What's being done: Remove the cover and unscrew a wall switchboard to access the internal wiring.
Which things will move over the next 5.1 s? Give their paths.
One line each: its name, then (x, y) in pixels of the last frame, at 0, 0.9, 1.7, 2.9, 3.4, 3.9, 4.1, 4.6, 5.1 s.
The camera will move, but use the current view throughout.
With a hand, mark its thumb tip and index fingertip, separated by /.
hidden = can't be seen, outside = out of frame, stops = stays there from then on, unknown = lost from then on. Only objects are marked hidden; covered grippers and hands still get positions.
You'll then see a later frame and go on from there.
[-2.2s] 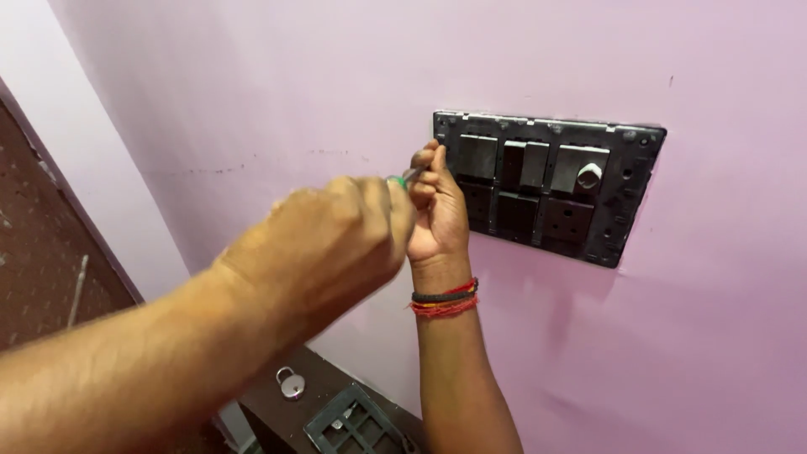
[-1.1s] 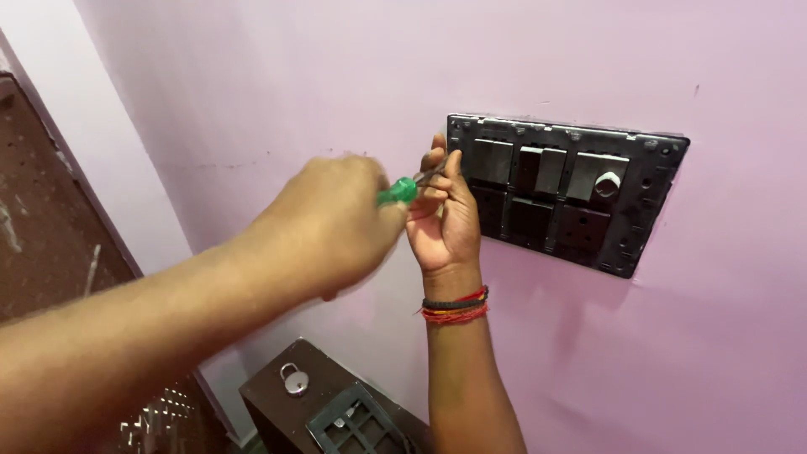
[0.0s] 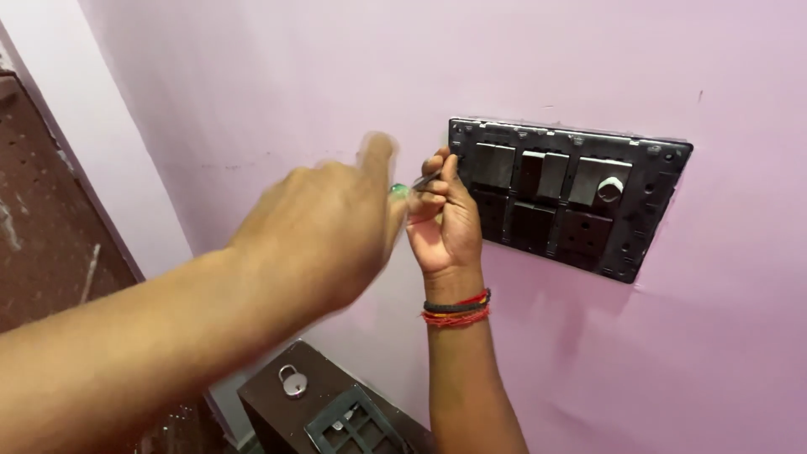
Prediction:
green-handled screwdriver: (403, 189) (406, 185) (404, 180) (418, 185) (412, 178) (416, 177) (418, 177) (405, 183) (388, 193)
left hand: (383, 212)/(365, 193) (387, 190)/(369, 207) (383, 189)/(370, 202) (380, 233)/(387, 199) (357, 226)/(380, 191) (370, 227)/(368, 190) (353, 208)/(356, 192) (352, 220)/(354, 200) (370, 186)/(347, 201)
right hand: (459, 158)/(444, 150) (461, 153)/(443, 143) (413, 197)/(455, 162) (456, 161)/(440, 168) (457, 148)/(436, 172) (461, 151)/(439, 165) (463, 155)/(435, 160) (464, 154)/(433, 170) (473, 148)/(460, 144)

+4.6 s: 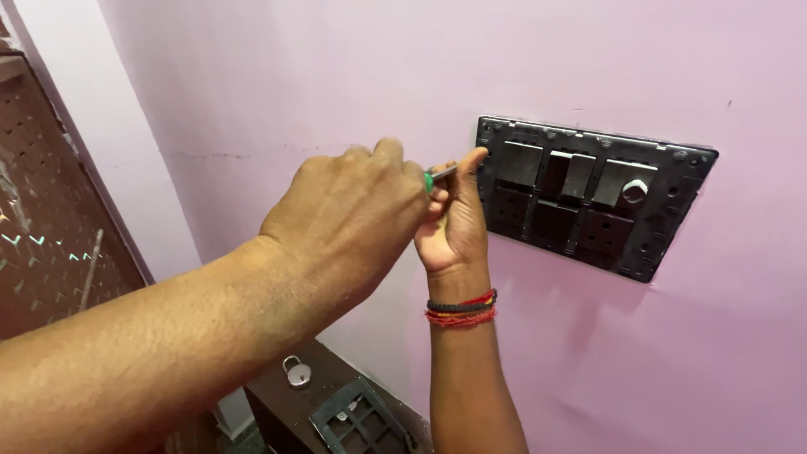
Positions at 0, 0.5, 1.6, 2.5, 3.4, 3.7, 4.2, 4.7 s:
green-handled screwdriver: (431, 180) (415, 189) outside outside outside (686, 393) (649, 370) (658, 367)
left hand: (376, 215)/(380, 194) (398, 181)/(373, 195) outside outside (653, 415)/(675, 430) (652, 309)/(695, 329) (625, 291)/(665, 310) (623, 284)/(658, 300)
right hand: (486, 155)/(454, 169) (492, 149)/(480, 145) outside outside outside outside/(714, 406) (638, 420)/(679, 377) (661, 451)/(698, 387)

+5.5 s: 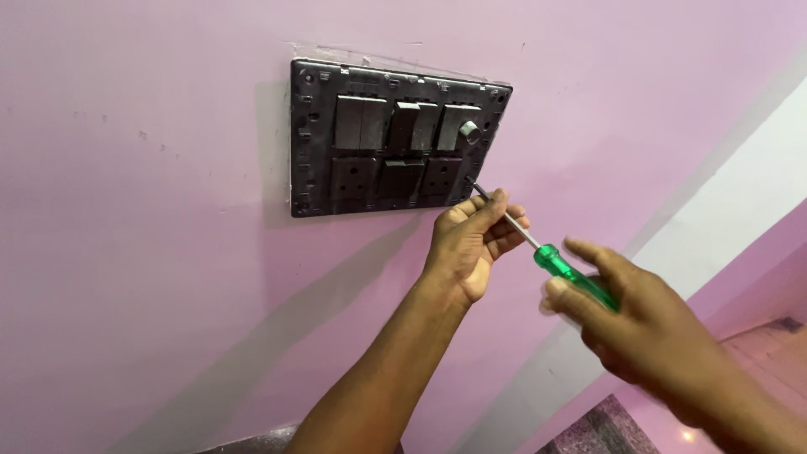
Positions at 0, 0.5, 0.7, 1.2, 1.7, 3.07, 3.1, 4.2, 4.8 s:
green-handled screwdriver: (542, 252) (539, 256) (542, 254) (551, 259) (555, 267) (592, 265) (590, 263) (621, 258) (646, 247)
black switchboard panel: (393, 141) (393, 141) (393, 141) (393, 141) (397, 158) (400, 142) stops
left hand: (501, 190)/(507, 202) (503, 196)/(517, 197) (507, 196)/(520, 197) (487, 248)/(484, 187) (410, 186)/(506, 151) (438, 181)/(525, 140) (437, 181)/(525, 140) (446, 178)/(538, 139) (449, 194)/(541, 133)
right hand: (566, 292)/(565, 236) (552, 313)/(565, 243) (577, 310)/(560, 253) (574, 300)/(561, 248) (570, 299)/(560, 284) (608, 323)/(661, 295) (602, 322)/(652, 296) (707, 308)/(689, 273) (720, 323)/(685, 280)

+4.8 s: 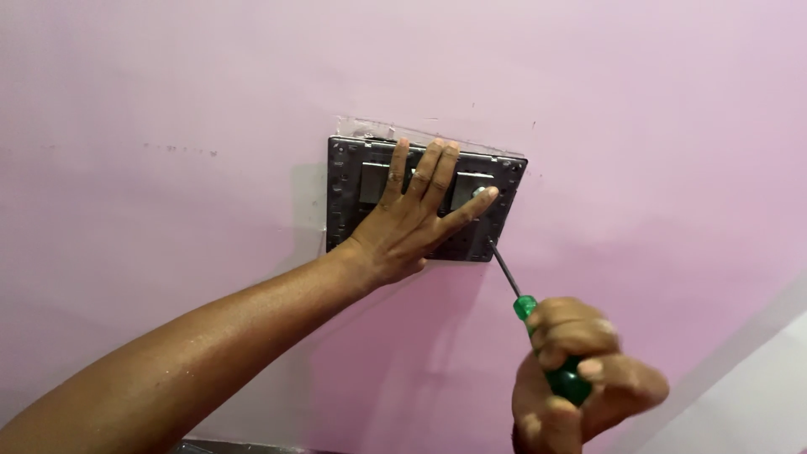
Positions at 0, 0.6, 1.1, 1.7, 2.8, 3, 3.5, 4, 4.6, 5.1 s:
green-handled screwdriver: (523, 303) (527, 309) (522, 306) (521, 303) (514, 309) (515, 318) (519, 317) (518, 319) (516, 326) (513, 315)
left hand: (424, 242)/(497, 191) (425, 258)/(495, 188) (426, 259)/(494, 190) (423, 253)/(491, 190) (424, 257)/(488, 190) (423, 261)/(489, 193) (423, 258)/(490, 192) stops
right hand: (577, 403)/(578, 353) (507, 382)/(530, 384) (515, 370)/(533, 360) (512, 369)/(534, 367) (507, 377)/(518, 388) (499, 383)/(513, 392) (511, 384)/(527, 383) (503, 384)/(517, 393) (506, 383)/(512, 389) (504, 381)/(529, 378)

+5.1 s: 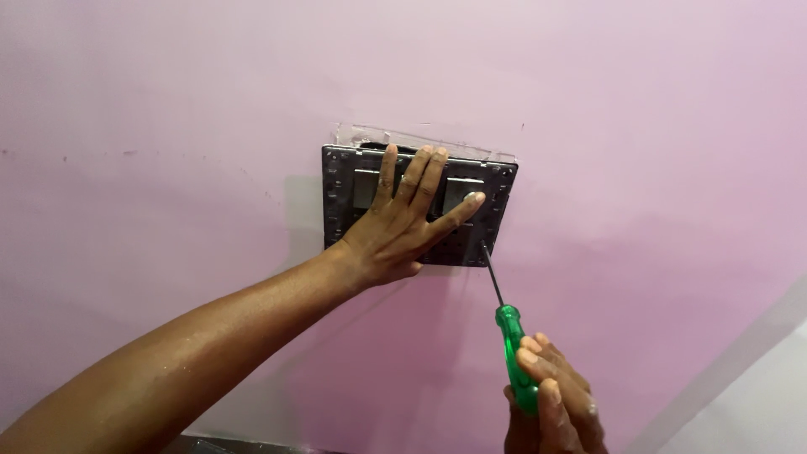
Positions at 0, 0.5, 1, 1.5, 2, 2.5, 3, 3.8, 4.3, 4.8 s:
green-handled screwdriver: (506, 311) (507, 315) (514, 314) (512, 331) (505, 363) (485, 424) outside hidden hidden hidden
black switchboard panel: (416, 207) (416, 208) (416, 208) (416, 215) (417, 220) (420, 224) (443, 239) (454, 239) (443, 250) (434, 258)
right hand: (499, 376)/(519, 371) (500, 384)/(532, 369) (506, 365)/(533, 376) (507, 387)/(534, 385) (492, 430)/(500, 447) outside outside unknown

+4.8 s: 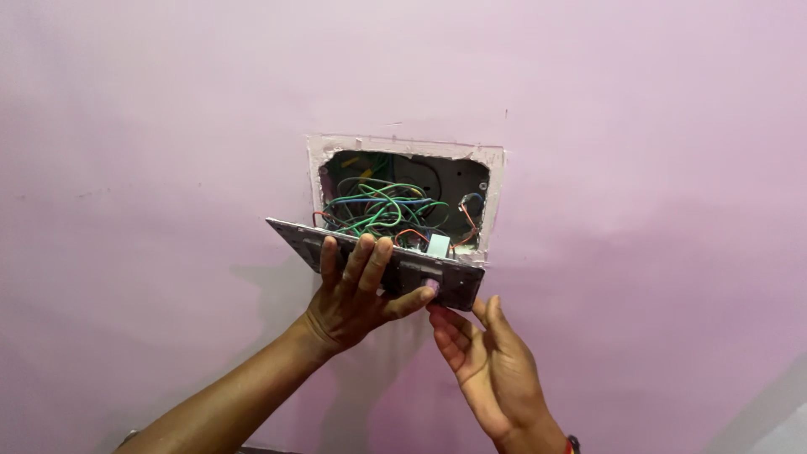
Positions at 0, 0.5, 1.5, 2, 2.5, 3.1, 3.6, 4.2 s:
black switchboard panel: (385, 265) (382, 276) (370, 323) (381, 328) (376, 346) (372, 366) (368, 372) (365, 367)
left hand: (413, 282)/(430, 290) (404, 301)/(421, 306) (269, 319)/(333, 286) (255, 325)/(332, 288) (294, 322)/(331, 307) (291, 354)/(326, 339) (286, 360)/(318, 347) (287, 361)/(316, 345)
right hand: (501, 297)/(449, 292) (483, 303)/(454, 300) (473, 321)/(453, 306) (463, 312)/(450, 317) (453, 327)/(445, 331) (442, 339)/(437, 336) (436, 338)/(436, 339) (441, 350)/(437, 347)

